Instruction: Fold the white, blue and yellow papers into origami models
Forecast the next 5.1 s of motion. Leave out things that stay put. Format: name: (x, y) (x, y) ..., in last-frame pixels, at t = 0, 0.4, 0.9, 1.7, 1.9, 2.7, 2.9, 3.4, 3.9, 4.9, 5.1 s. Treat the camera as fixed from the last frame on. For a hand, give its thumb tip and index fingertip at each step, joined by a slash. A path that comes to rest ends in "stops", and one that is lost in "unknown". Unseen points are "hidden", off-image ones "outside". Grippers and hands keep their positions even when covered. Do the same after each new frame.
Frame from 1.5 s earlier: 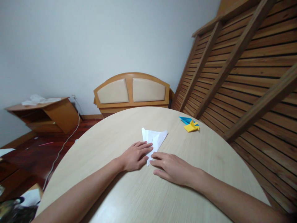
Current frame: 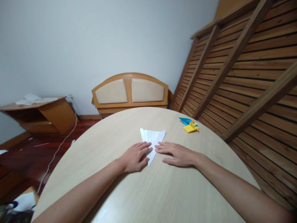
white paper airplane: (152, 142) (153, 143) (155, 147) (158, 147) (160, 147) (163, 149) (164, 149) (166, 151) (167, 148) (165, 148) (164, 145)
left hand: (148, 160)/(154, 150) (149, 160)/(154, 151) (147, 164)/(153, 156) (146, 158)/(147, 158) (147, 155)/(146, 156) (149, 152)/(152, 152) (148, 151)/(150, 152) (148, 150)/(148, 152) (147, 151)/(147, 152) (148, 149)/(147, 148) (148, 147)/(147, 149)
right hand: (163, 162)/(153, 151) (163, 147)/(158, 138) (163, 156)/(156, 148) (159, 158)/(159, 155) (160, 154)/(160, 155) (163, 153)/(167, 155) (166, 154)/(168, 156) (174, 150)/(173, 150) (174, 144)/(172, 141) (173, 147)/(175, 145) (174, 143)/(175, 144)

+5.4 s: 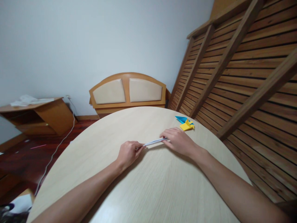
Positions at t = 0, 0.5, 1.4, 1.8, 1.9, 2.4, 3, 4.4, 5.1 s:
white paper airplane: (159, 141) (165, 144) (165, 145) (161, 143) (161, 142) (160, 138) (161, 144) (167, 142) (165, 143)
right hand: (163, 141)/(161, 141) (152, 149)/(153, 150) (152, 150)/(153, 150) (163, 138)/(163, 140) (166, 135)/(166, 137) (174, 126)/(174, 127) (155, 146)/(153, 147) (150, 148)/(150, 148) (150, 147)/(150, 148)

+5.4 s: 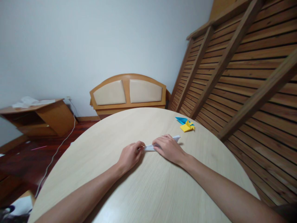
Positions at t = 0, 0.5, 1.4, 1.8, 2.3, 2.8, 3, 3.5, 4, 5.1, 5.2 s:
white paper airplane: (161, 144) (161, 144) (161, 145) (162, 145) (158, 146) (160, 146) (159, 146) (159, 146) (154, 150) (159, 149) (157, 149)
right hand: (154, 147)/(154, 147) (155, 147)/(155, 146) (157, 147)/(156, 149) (157, 149)/(156, 150) (157, 150)/(157, 147) (158, 149)/(159, 150) (163, 145)/(162, 147) (166, 143)/(165, 146) (156, 153)/(157, 153) (161, 146)/(159, 148) (158, 148)/(153, 148)

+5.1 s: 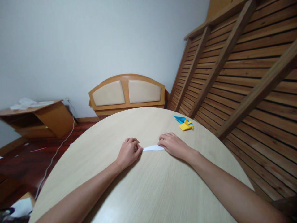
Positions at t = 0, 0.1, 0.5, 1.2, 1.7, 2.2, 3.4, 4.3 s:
white paper airplane: (158, 147) (156, 147) (160, 146) (163, 144) (153, 145) (151, 147) (150, 151) (154, 145)
left hand: (141, 147)/(140, 151) (141, 148)/(139, 151) (139, 148)/(134, 149) (148, 160)/(152, 146) (144, 153)/(150, 148) (141, 150)/(144, 150) (135, 153)/(135, 154) (132, 149)/(133, 154)
right hand: (160, 145)/(158, 147) (157, 147)/(153, 147) (146, 167)/(144, 147) (149, 163)/(147, 143) (154, 153)/(151, 144) (154, 148)/(153, 148) (154, 150)/(155, 152) (165, 140)/(164, 142)

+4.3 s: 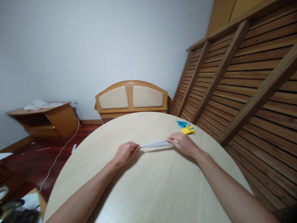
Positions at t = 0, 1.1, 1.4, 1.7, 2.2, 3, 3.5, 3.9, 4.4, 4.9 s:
white paper airplane: (158, 144) (158, 133) (159, 133) (161, 134) (163, 138) (159, 143) (159, 149) (170, 132) (182, 134) (181, 134)
left hand: (139, 147)/(139, 151) (144, 145)/(145, 151) (147, 146)/(148, 153) (152, 151)/(151, 156) (152, 152)/(150, 157) (140, 147)/(142, 148) (142, 148)/(144, 149) (141, 149)/(140, 140) (141, 151)/(142, 147) (144, 154)/(144, 148)
right hand: (168, 139)/(167, 142) (161, 134)/(161, 134) (150, 143)/(154, 137) (151, 142)/(152, 143) (163, 132)/(163, 133) (162, 144)/(161, 139) (162, 147)/(163, 148) (178, 133)/(178, 135) (188, 135)/(187, 137) (182, 134)/(184, 133)

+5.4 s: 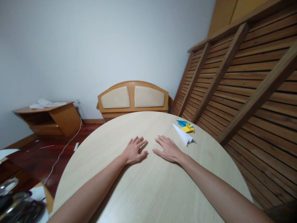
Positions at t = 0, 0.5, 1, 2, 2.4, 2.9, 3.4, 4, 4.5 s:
white paper airplane: (184, 136) (184, 136) (184, 136) (155, 136) (149, 134) (145, 138) (146, 139) (152, 140) (153, 144)
left hand: (147, 152)/(148, 141) (147, 154)/(147, 142) (145, 151)/(146, 143) (148, 146)/(146, 137) (150, 143)/(148, 137) (149, 146)/(149, 138) (143, 143)/(140, 131) (139, 136)/(142, 136) (145, 140)/(145, 136)
right hand: (154, 150)/(155, 139) (152, 154)/(154, 140) (153, 153)/(154, 140) (162, 139)/(159, 138) (150, 148)/(143, 142) (152, 145)/(148, 135) (155, 138)/(153, 140) (167, 129)/(167, 136) (160, 137)/(161, 130)

